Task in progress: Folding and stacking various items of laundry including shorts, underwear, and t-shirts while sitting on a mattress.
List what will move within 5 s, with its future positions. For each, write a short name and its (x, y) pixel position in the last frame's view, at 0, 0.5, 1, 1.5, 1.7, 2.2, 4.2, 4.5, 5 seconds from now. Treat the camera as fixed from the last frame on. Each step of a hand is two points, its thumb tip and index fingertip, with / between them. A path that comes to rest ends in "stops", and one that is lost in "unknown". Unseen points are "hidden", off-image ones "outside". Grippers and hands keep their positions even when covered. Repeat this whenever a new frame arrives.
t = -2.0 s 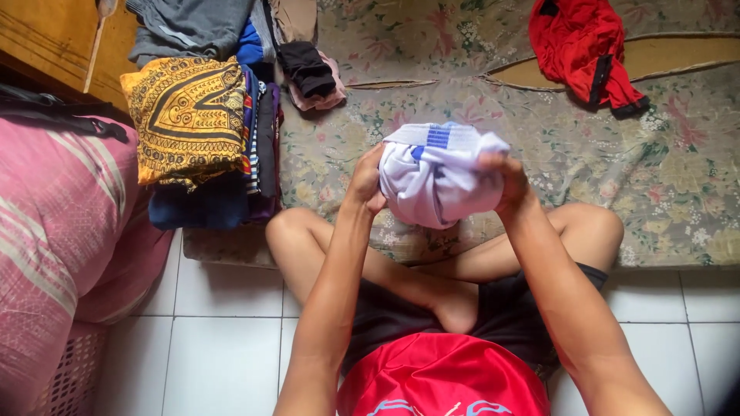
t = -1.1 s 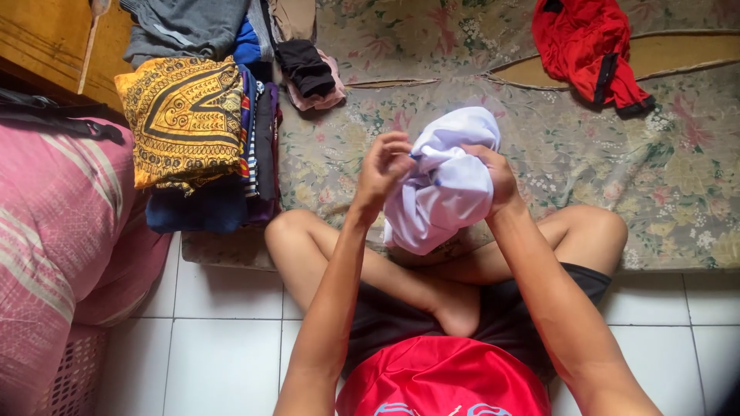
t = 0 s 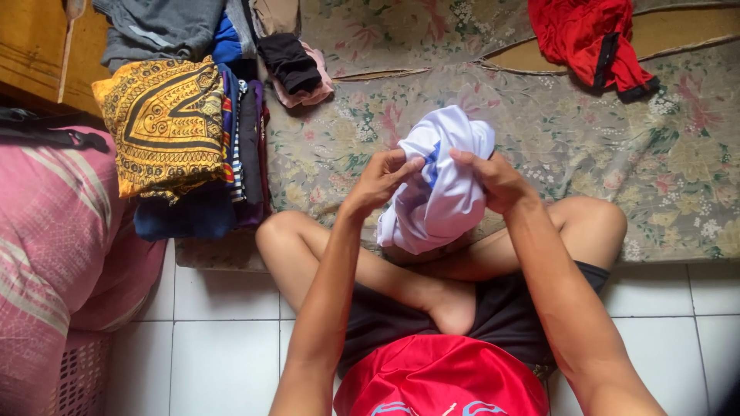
white sports shorts with blue stripes: (437, 183) (437, 121) outside (439, 94) (440, 96) (444, 83) outside (451, 71) (458, 95)
left hand: (422, 162)/(423, 167) (272, 81)/(294, 78) outside (360, 147)/(357, 149) (353, 140)/(356, 145) (330, 156)/(323, 129) outside (320, 162)/(322, 159) (362, 91)/(361, 84)
right hand: (451, 154)/(442, 143) (586, 69)/(576, 77) outside (515, 149)/(517, 146) (511, 141)/(513, 144) (554, 124)/(566, 93) outside (570, 112)/(570, 108) (560, 155)/(561, 145)

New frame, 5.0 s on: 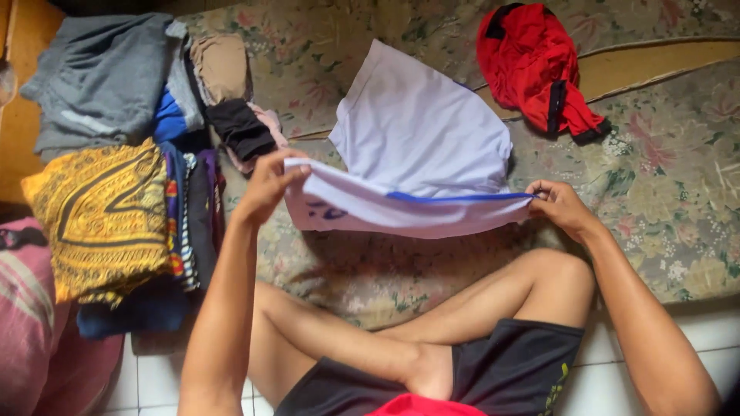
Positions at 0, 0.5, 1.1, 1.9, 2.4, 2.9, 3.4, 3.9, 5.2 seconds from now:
white sports shorts with blue stripes: (416, 159) (418, 156) (412, 154) (417, 184) (414, 191) (380, 182) (383, 181) (381, 168) (106, 93)
left hand: (314, 173)/(313, 165) (377, 49)/(378, 47) (346, 57)/(348, 51) (313, 250)/(311, 246) (321, 243)/(319, 235) (304, 212)/(312, 208) (371, 233)/(366, 213) (376, 218)/(368, 218) (84, 134)/(46, 107)
right hand: (526, 205)/(526, 195) (509, 174)/(509, 165) (494, 164)/(500, 153) (520, 229)/(518, 211) (499, 199)/(509, 197) (328, 204)/(347, 183) (417, 178)/(427, 178) (406, 126)/(410, 126) (262, 79)/(260, 64)

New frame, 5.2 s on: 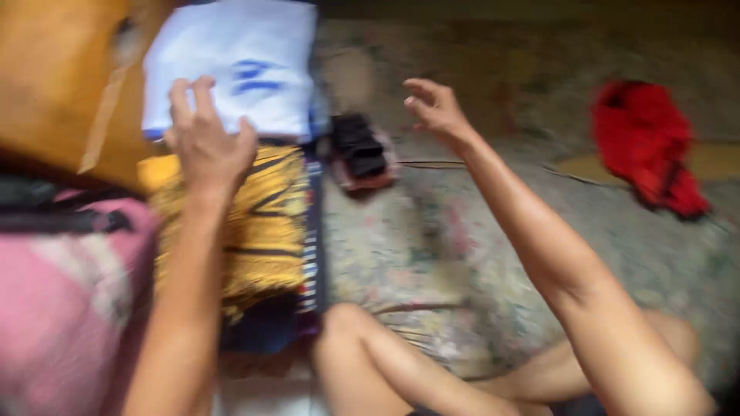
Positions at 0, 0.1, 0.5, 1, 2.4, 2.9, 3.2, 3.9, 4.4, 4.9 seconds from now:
red t-shirt with black trim and print: (644, 144) (644, 144) (642, 138) (673, 136) (584, 210) (512, 249) (495, 238) (518, 267) (516, 270) (515, 286)
left hand: (242, 121)/(215, 85) (323, 132)/(320, 90) (472, 193)/(482, 169) (576, 196)/(591, 168) (467, 233)/(464, 231) (467, 312)/(455, 300) (460, 302)/(450, 302) (536, 327)/(545, 297) (539, 308)/(541, 309) (557, 324)/(557, 299)
right hand: (407, 98)/(403, 82) (477, 122)/(478, 102) (623, 196)/(652, 181) (624, 178)/(631, 171) unknown

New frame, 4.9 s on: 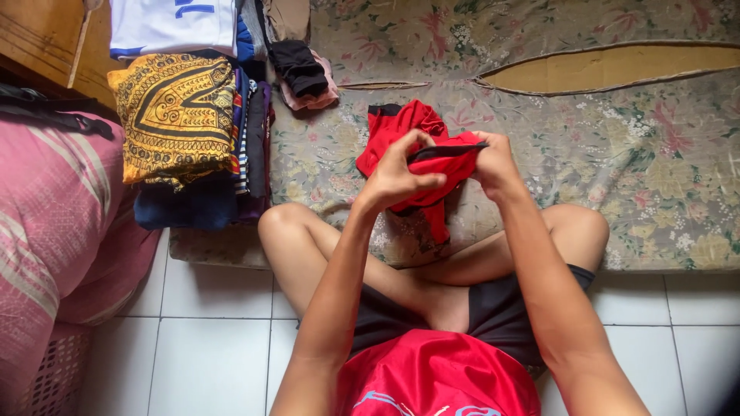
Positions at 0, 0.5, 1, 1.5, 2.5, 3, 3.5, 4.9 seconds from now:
red t-shirt with black trim and print: (422, 162) (422, 159) (424, 163) (422, 161) (439, 143) (427, 155) (420, 162) (439, 181)
left hand: (436, 173)/(435, 152) (403, 145)/(410, 147) (399, 152)/(408, 148) (408, 174)/(415, 162) (419, 166)/(397, 157) (447, 194)/(425, 192) (348, 175)/(346, 172) (422, 182)/(424, 166)
right hand: (457, 149)/(457, 140) (455, 177)/(443, 159) (443, 163)/(439, 155) (452, 150)/(443, 147) (491, 119)/(471, 116) (475, 185)/(484, 169) (502, 156)/(497, 150) (453, 167)/(429, 146)

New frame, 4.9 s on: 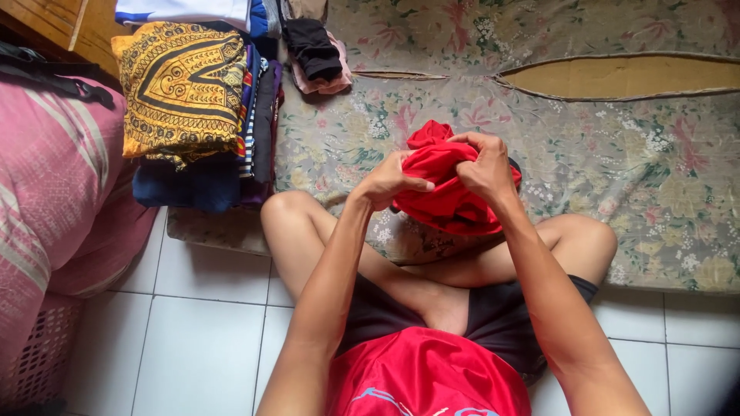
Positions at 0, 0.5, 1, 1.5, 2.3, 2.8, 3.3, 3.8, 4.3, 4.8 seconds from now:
red t-shirt with black trim and print: (451, 183) (452, 182) (452, 184) (453, 191) (466, 186) (441, 165) (434, 175) (465, 162) (454, 172) (458, 171)
left hand: (433, 182)/(437, 165) (432, 169)/(439, 152) (415, 145)/(421, 147) (412, 162)/(416, 156) (420, 150)/(409, 147) (339, 79)/(333, 75) (433, 207)/(412, 199) (386, 122)/(389, 131) (392, 173)/(384, 177) (431, 179)/(426, 181)
right hand: (466, 168)/(444, 145) (476, 166)/(452, 144) (443, 180)/(440, 169) (455, 171)/(448, 170) (479, 150)/(468, 157) (475, 172)/(474, 159) (454, 208)/(467, 185) (530, 130)/(527, 123) (520, 165)/(526, 156) (468, 174)/(466, 173)

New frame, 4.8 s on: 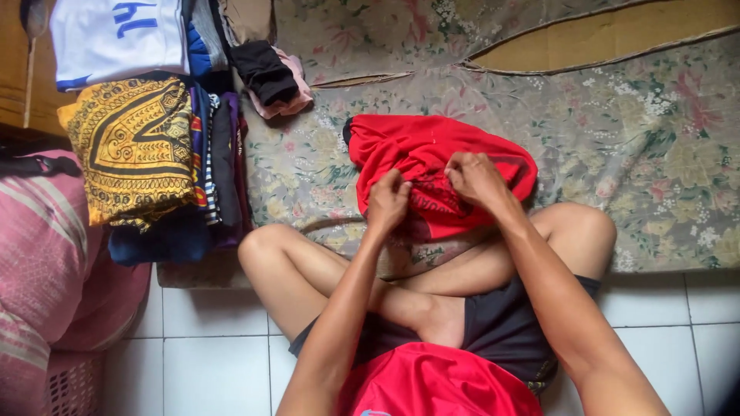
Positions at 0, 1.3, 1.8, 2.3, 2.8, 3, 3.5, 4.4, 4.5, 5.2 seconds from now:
red t-shirt with black trim and print: (437, 171) (434, 165) (427, 179) (428, 175) (438, 177) (418, 162) (391, 136) (408, 83) (394, 71) outside
left hand: (409, 184)/(405, 186) (384, 173)/(388, 170) (379, 176)/(377, 170) (389, 233)/(387, 204) (384, 173)/(381, 168) (299, 110)/(301, 101) (163, 37)/(190, 42) (166, 11)/(176, 13) outside outside
right hand: (448, 172)/(447, 171) (461, 179)/(457, 174) (430, 157)/(430, 149) (414, 240)/(409, 232) (471, 243)/(475, 237) (498, 220)/(507, 221) (609, 133)/(584, 122) (638, 50)/outside (683, 14)/outside outside

